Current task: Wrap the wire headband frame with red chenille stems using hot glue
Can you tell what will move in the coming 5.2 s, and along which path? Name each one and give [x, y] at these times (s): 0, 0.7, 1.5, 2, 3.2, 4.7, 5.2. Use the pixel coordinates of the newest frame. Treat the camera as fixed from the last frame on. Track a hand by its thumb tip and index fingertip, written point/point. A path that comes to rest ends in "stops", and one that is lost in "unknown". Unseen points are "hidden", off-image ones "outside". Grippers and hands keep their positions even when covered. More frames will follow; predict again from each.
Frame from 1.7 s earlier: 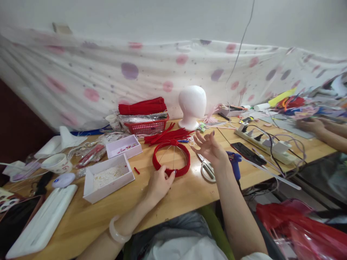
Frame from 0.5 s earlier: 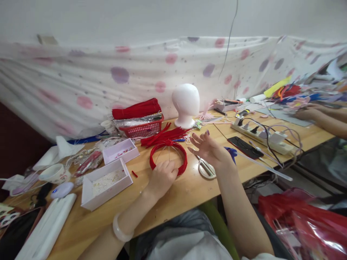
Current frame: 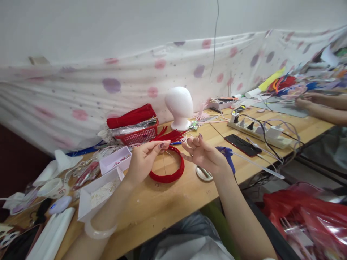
left hand: [165, 143]/[169, 143] [180, 144]/[176, 143] [161, 140]/[160, 142] [164, 142]/[163, 143] [167, 147]/[165, 147] [201, 170]/[199, 186] [196, 159]/[191, 172]
right hand: [198, 136]/[198, 142] [201, 145]/[188, 143] [184, 184]/[179, 156] [172, 170]/[178, 136] [191, 166]/[178, 166] [209, 187]/[192, 202] [213, 154]/[196, 151]

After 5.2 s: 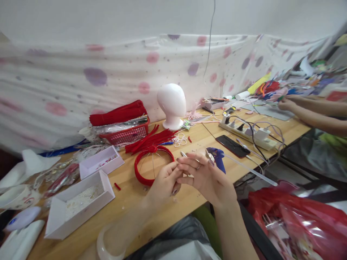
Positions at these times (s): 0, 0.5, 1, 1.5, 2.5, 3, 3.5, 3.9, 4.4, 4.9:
left hand: [187, 164]/[181, 177] [194, 174]/[193, 178] [171, 152]/[168, 163] [165, 151]/[165, 158] [165, 152]/[164, 153] [158, 146]/[163, 150] [162, 147]/[170, 155] [156, 145]/[170, 154] [160, 150]/[178, 157] [168, 160]/[169, 150]
right hand: [206, 159]/[188, 155] [237, 162]/[222, 195] [198, 154]/[202, 177] [196, 157]/[199, 179] [159, 169]/[160, 164] [169, 160]/[165, 156] [168, 161]/[169, 164] [185, 153]/[186, 150] [173, 156]/[176, 153] [183, 146]/[183, 149]

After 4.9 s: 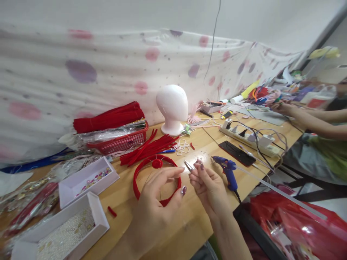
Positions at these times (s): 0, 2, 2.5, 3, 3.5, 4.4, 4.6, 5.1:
red-wrapped round wire headband frame: [157, 179] [157, 179] [159, 182] [158, 180] [157, 179] [157, 180] [157, 180] [155, 187]
left hand: [183, 185]/[183, 170] outside [142, 201]/[145, 198] [145, 215]/[153, 201] [147, 220]/[155, 200] [148, 223]/[155, 200] [142, 223]/[154, 199] [140, 235]/[149, 209]
right hand: [199, 165]/[195, 165] [211, 182]/[206, 178] [171, 198]/[178, 172] [170, 197]/[176, 172] [170, 195]/[175, 173] [168, 194]/[173, 175] [168, 195]/[167, 188] [167, 208]/[164, 194]

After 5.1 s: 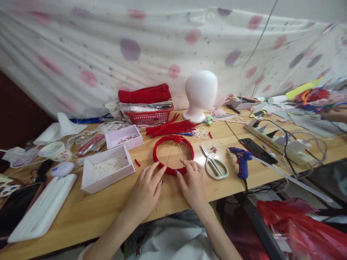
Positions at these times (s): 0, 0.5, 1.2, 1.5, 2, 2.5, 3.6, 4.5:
left hand: [158, 181]/[167, 167] [168, 184]/[169, 168] [171, 169]/[173, 171] [146, 167]/[148, 171] [164, 181]/[174, 179] [164, 182]/[167, 184] [164, 176]/[164, 176] [106, 169]/[103, 168]
right hand: [181, 172]/[180, 161] [182, 174]/[183, 162] [184, 172]/[187, 163] [191, 172]/[193, 165] [161, 185]/[163, 190] [190, 173]/[191, 184] [188, 168]/[189, 156] [191, 167]/[190, 159]

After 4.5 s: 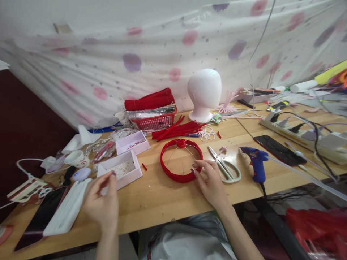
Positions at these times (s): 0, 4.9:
left hand: [113, 174]/[111, 173] [153, 186]/[157, 179]

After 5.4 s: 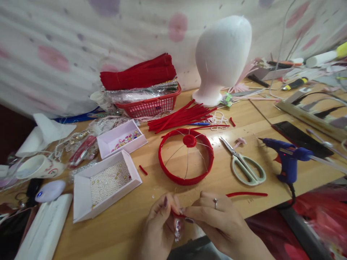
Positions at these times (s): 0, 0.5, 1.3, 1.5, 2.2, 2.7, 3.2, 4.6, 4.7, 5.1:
red-wrapped round wire headband frame: [186, 156] [186, 156] [186, 156] [187, 156] [187, 156] [187, 155] [187, 155] [185, 157] [184, 156] [193, 158]
long red chenille stem: [220, 198] [219, 187] [223, 183] [223, 184] [221, 185] [221, 183] [221, 181] hidden hidden hidden
left hand: [169, 197]/[175, 216] [162, 183]/[161, 182] [166, 191]/[174, 174] [167, 192]/[176, 176] [168, 192]/[176, 176] [168, 193]/[176, 176] [168, 193]/[175, 177] [176, 138]/[176, 131] [177, 135]/[176, 137] [193, 145]/[184, 159]
right hand: [197, 210]/[178, 212] [201, 193]/[195, 191] [199, 185]/[196, 186] [198, 186]/[195, 186] [198, 186]/[194, 186] [202, 181]/[193, 182] [202, 180]/[193, 180] unknown

